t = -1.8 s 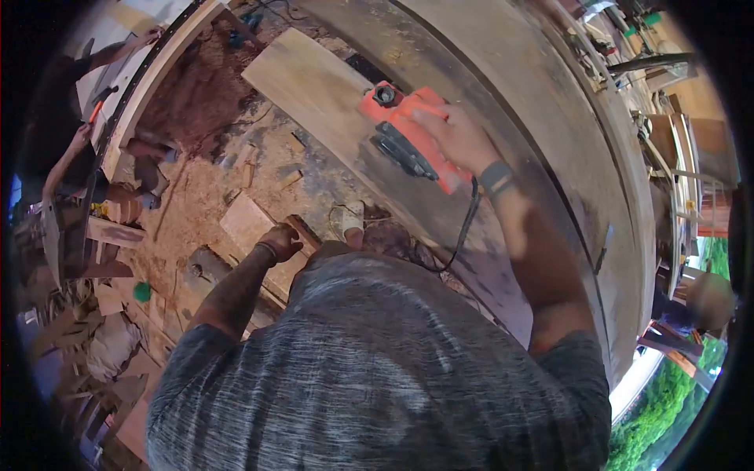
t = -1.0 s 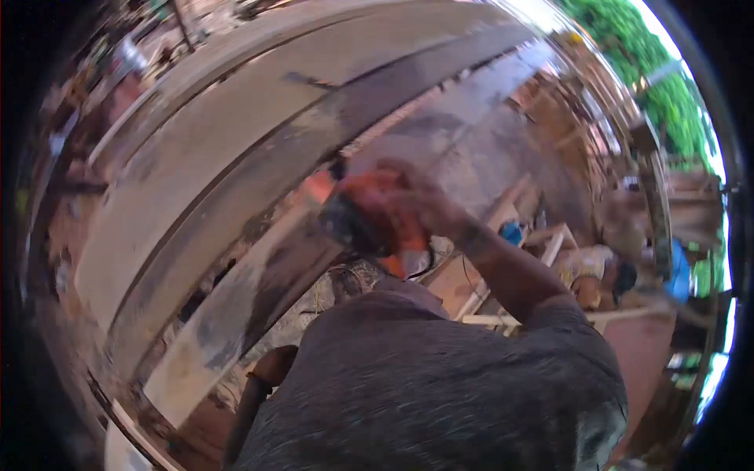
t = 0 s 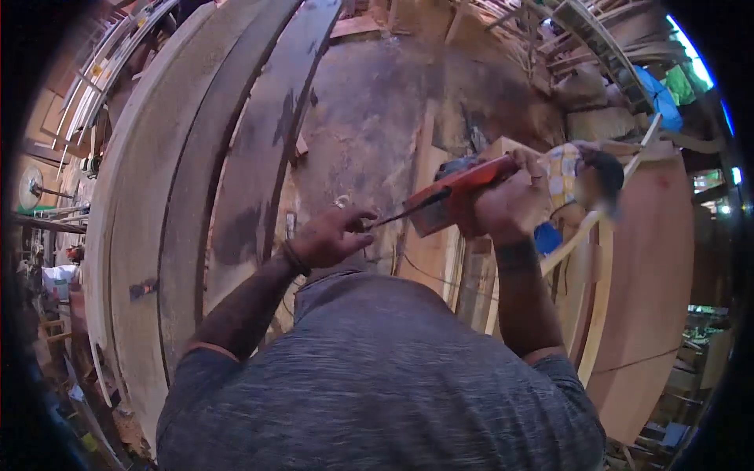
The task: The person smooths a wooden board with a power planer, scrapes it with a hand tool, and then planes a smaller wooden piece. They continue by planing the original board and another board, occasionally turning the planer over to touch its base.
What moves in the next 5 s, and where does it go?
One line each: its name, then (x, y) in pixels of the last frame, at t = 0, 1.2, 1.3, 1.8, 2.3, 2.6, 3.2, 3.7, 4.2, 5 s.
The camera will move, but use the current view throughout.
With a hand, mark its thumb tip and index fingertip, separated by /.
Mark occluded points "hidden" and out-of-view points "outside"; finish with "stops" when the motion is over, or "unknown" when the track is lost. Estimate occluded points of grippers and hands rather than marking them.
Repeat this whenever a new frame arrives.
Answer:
orange power planer: (457, 192) (436, 5) (437, 2) outside outside outside outside outside outside outside
left hand: (371, 238)/(372, 219) (389, 16)/(381, 23) (398, 6)/(391, 13) outside outside outside outside outside outside outside
right hand: (531, 154)/(510, 152) outside outside outside outside outside outside outside outside outside

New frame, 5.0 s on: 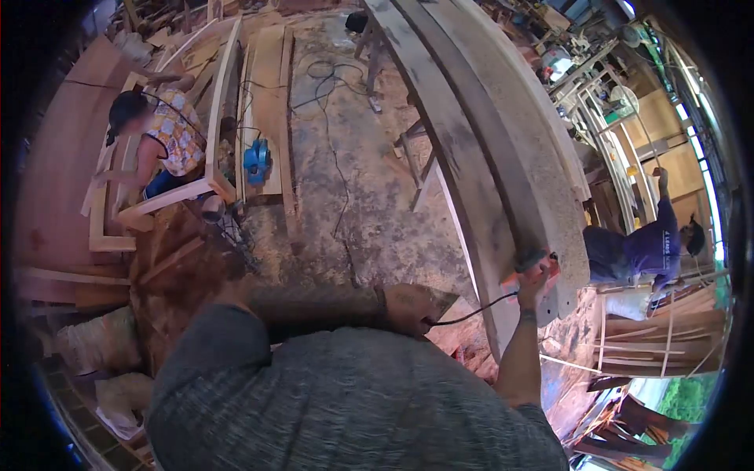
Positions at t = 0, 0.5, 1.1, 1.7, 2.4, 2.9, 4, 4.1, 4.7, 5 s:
orange power planer: (531, 271) (532, 271) (531, 272) (468, 373) (509, 419) outside hidden hidden hidden hidden
left hand: (425, 337)/(423, 323) (415, 290)/(419, 277) (319, 310)/(318, 311) (369, 274)/(367, 272) (506, 302)/(522, 288) (506, 302)/(524, 290) (399, 315)/(408, 310) (342, 298)/(345, 293) (326, 289)/(322, 285) (338, 268)/(337, 265)
right hand: (519, 276)/(543, 263) (542, 264)/(548, 260) (537, 263)/(546, 256) (470, 380)/(474, 378) (510, 420)/(509, 422) (508, 470)/outside (483, 256)/(504, 241) (481, 249)/(503, 235) stops

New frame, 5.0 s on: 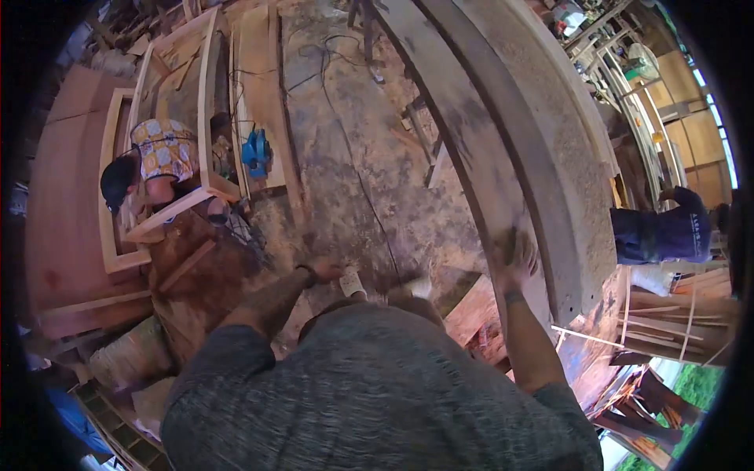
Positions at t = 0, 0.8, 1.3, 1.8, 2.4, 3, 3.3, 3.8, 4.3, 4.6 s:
blue power planer: (256, 153) (256, 153) (256, 153) (256, 153) (254, 147) (266, 152) (276, 120) (290, 56) (411, 68) (463, 77)
left hand: (344, 276)/(344, 270) (350, 249)/(346, 246) (279, 214)/(278, 217) (277, 134)/(276, 141) (257, 136)/(250, 146) (262, 149)/(258, 151) (263, 118)/(260, 116) (290, 46)/(297, 45) (418, 31)/(425, 29) (479, 57)/(483, 57)
right hand: (497, 254)/(520, 235) (499, 251)/(520, 235) (445, 110)/(437, 95) (352, 16)/(357, 2) (364, 4)/outside (367, 5)/outside (372, 12)/outside (298, 46)/(303, 36) (408, 52)/(428, 47) (458, 60)/(484, 60)

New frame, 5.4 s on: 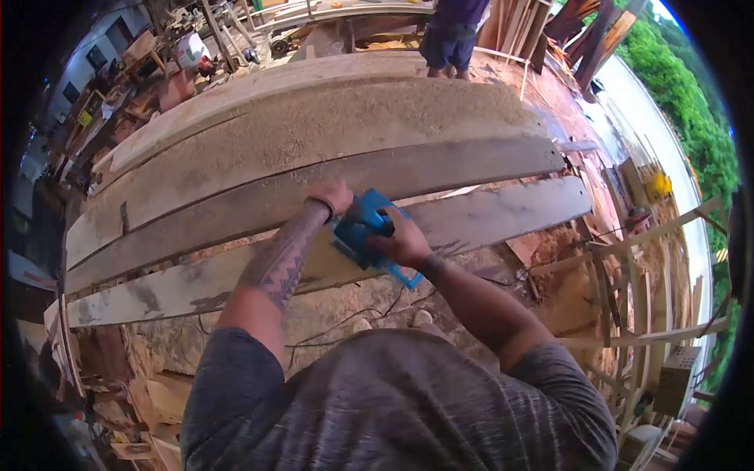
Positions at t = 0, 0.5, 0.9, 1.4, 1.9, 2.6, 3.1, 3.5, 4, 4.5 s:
short reddish wooden piece: hidden hidden (644, 329) (644, 329) (644, 329) (644, 329) (646, 327) (646, 354) (669, 383) (656, 296)
left hand: (346, 192)/(337, 189) (336, 184)/(325, 179) (332, 182)/(322, 179) (440, 177)/(434, 172) (560, 268)/(553, 265) (595, 293)/(589, 287) (605, 324)/(598, 319) (606, 324)/(599, 318) (623, 328)/(619, 322) (644, 341)/(642, 327)
right hand: (373, 239)/(380, 212) (387, 255)/(397, 231) (457, 340)/(463, 322) (530, 397)/(520, 406) (556, 355)/(546, 370) (636, 355)/(636, 358) (646, 345)/(647, 347) (641, 378)/(630, 384) (653, 402)/(646, 394) (648, 354)/(640, 347)

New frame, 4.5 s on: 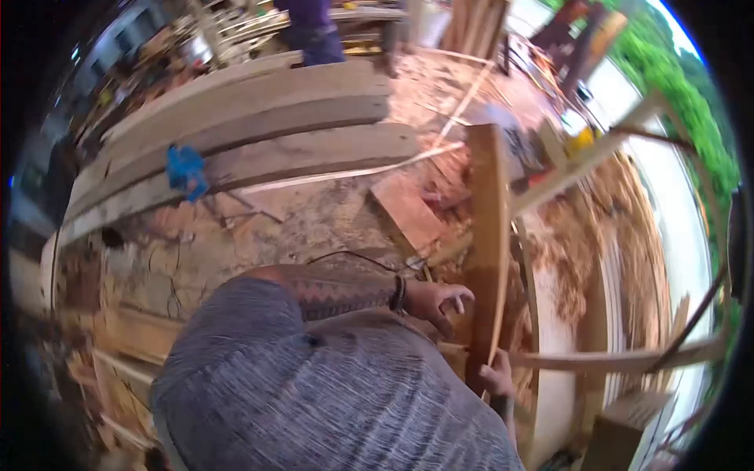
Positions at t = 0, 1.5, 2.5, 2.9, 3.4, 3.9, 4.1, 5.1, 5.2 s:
blue power planer: (185, 171) (193, 164) (264, 145) (261, 139) (265, 134) (257, 136) (260, 143) (264, 149) (263, 148)
short reddish wooden piece: (489, 253) (121, 211) (172, 167) (162, 142) (162, 142) (162, 142) (162, 142) (180, 170) (181, 170)
left hand: (452, 332)/(466, 312) (100, 241)/(107, 240) (171, 177)/(176, 192) (185, 163)/(183, 170) (240, 155)/(240, 143) (225, 124)/(221, 113) (232, 133)/(231, 124) (197, 186)/(199, 173) (199, 183)/(200, 171)
right hand: (479, 369)/(475, 352) (182, 137)/(185, 147) (253, 124)/(259, 130) (248, 115)/(254, 125) (250, 107)/(255, 118) (248, 117)/(254, 124) (246, 123)/(251, 129) (254, 126)/(261, 130) (255, 120)/(264, 128)

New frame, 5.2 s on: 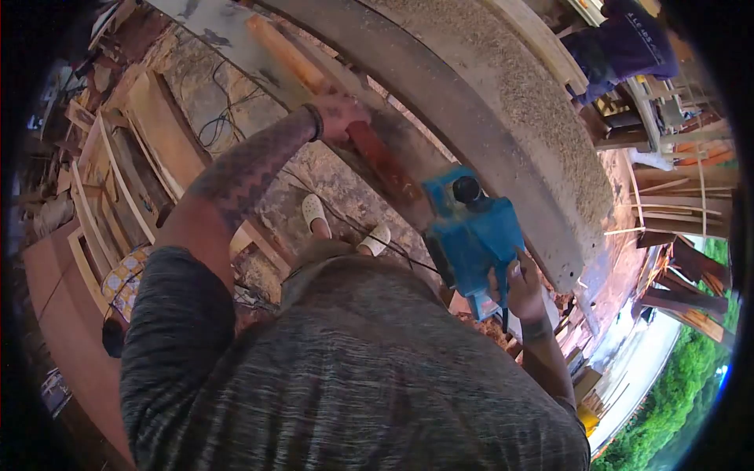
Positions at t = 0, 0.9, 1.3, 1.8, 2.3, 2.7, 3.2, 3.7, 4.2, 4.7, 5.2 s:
blue power planer: (471, 238) (450, 222) (437, 205) (421, 182) (389, 144) (357, 114) (453, 171) (498, 262) (488, 255) (465, 230) (446, 205)
short reddish wooden piece: (339, 113) (340, 102) (333, 96) (331, 92) (324, 83) (312, 73) (331, 89) (331, 89) (331, 89) (335, 100) (326, 93)
left hand: (348, 140)/(364, 121) (321, 84)/(299, 56) (318, 85)/(298, 58) (307, 75)/(297, 61) (294, 76)/(299, 64) (284, 72)/(299, 59) (285, 77)/(297, 61) (493, 225)/(501, 205) (495, 203)/(488, 180) (321, 107)/(332, 76) (300, 69)/(284, 46)
right hand: (513, 261)/(503, 244) (483, 255)/(480, 237) (472, 233)/(471, 217) (450, 204)/(449, 206) (406, 146)/(411, 165) (366, 102)/(377, 126) (496, 177)/(492, 168) (521, 272)/(518, 270) (515, 261)/(509, 274) (498, 250)/(493, 238) (479, 234)/(475, 220)

